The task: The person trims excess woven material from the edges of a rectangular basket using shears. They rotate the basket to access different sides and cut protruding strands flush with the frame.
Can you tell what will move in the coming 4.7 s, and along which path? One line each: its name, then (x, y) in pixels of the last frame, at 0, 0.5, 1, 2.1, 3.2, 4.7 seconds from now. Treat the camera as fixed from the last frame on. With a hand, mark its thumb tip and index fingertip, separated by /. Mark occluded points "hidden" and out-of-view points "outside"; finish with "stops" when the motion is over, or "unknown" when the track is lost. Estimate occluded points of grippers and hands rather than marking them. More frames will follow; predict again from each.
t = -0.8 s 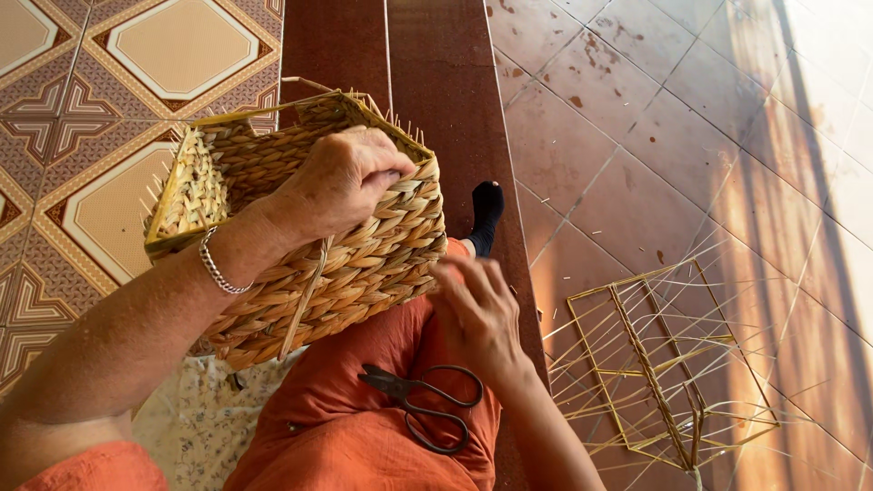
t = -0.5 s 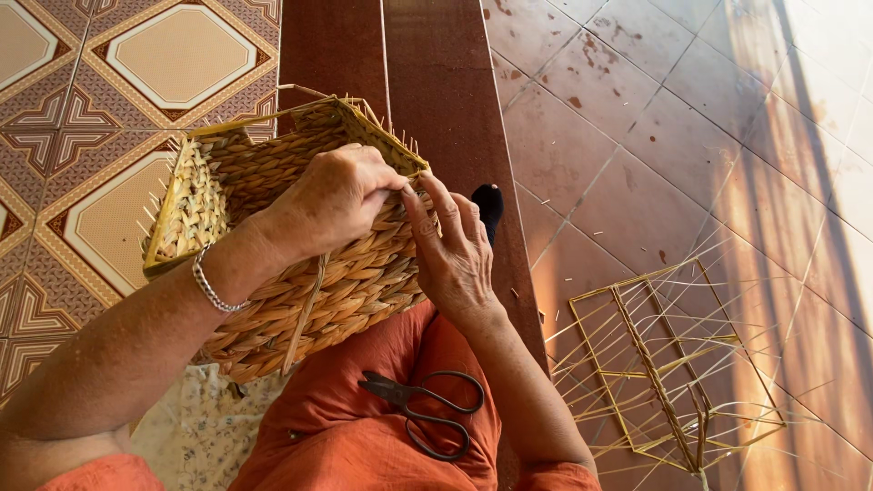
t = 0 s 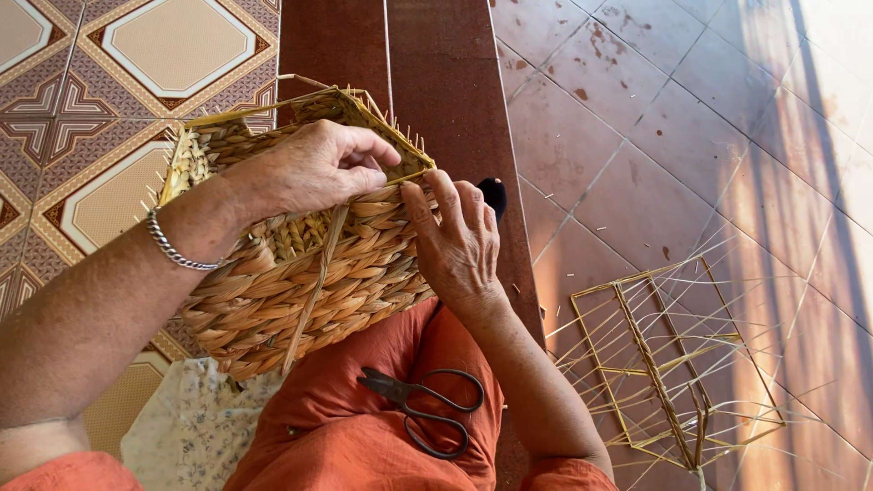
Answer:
woven rectangular basket: (303, 239) (306, 234) (307, 237) (306, 233) (294, 237) (283, 238)
black metal shears: (423, 405) (423, 405) (423, 405) (411, 396) (435, 375) (416, 279)
left hand: (383, 187)/(396, 171) (373, 186)/(391, 174) (379, 198)/(387, 184) (379, 173)/(376, 170) (379, 188)/(373, 186) (380, 192)/(371, 194)
right hand: (422, 218)/(410, 182) (432, 244)/(439, 195) (434, 249)/(420, 209) (402, 412)/(411, 406) (429, 401)/(437, 363) (433, 254)/(374, 274)

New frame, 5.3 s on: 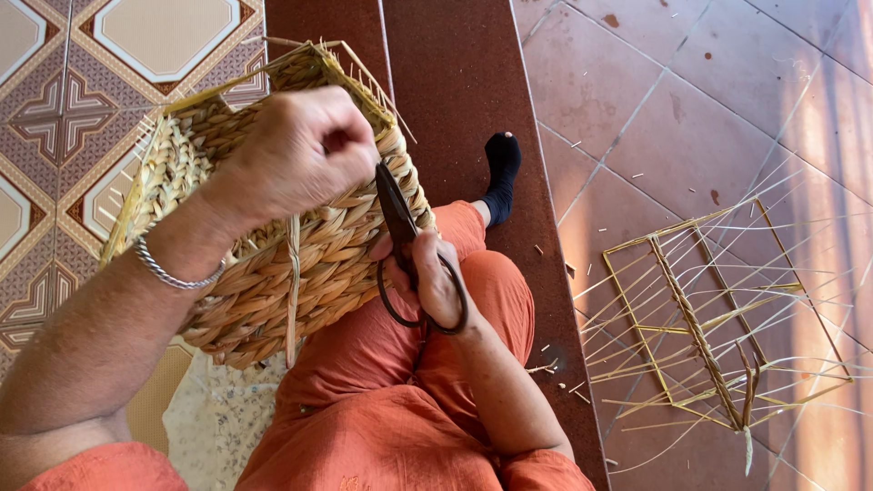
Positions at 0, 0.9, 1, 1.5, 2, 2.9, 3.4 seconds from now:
woven rectangular basket: (277, 211) (290, 209) (289, 208) (292, 206) (292, 205) (296, 204) (298, 201)
black metal shears: (409, 251) (430, 260) (429, 259) (429, 256) (430, 253) (435, 285) (437, 373)
left hand: (361, 144)/(353, 151) (367, 197)/(378, 156) (369, 195)/(382, 137) (373, 193)/(382, 178) (375, 193)/(387, 177) (388, 144)/(392, 148) (334, 206)/(365, 193)
right hand: (439, 232)/(379, 252) (427, 288)/(425, 243) (428, 286)/(426, 242) (425, 280)/(420, 241) (418, 276)/(417, 233) (427, 306)/(436, 262) (451, 393)/(428, 359)

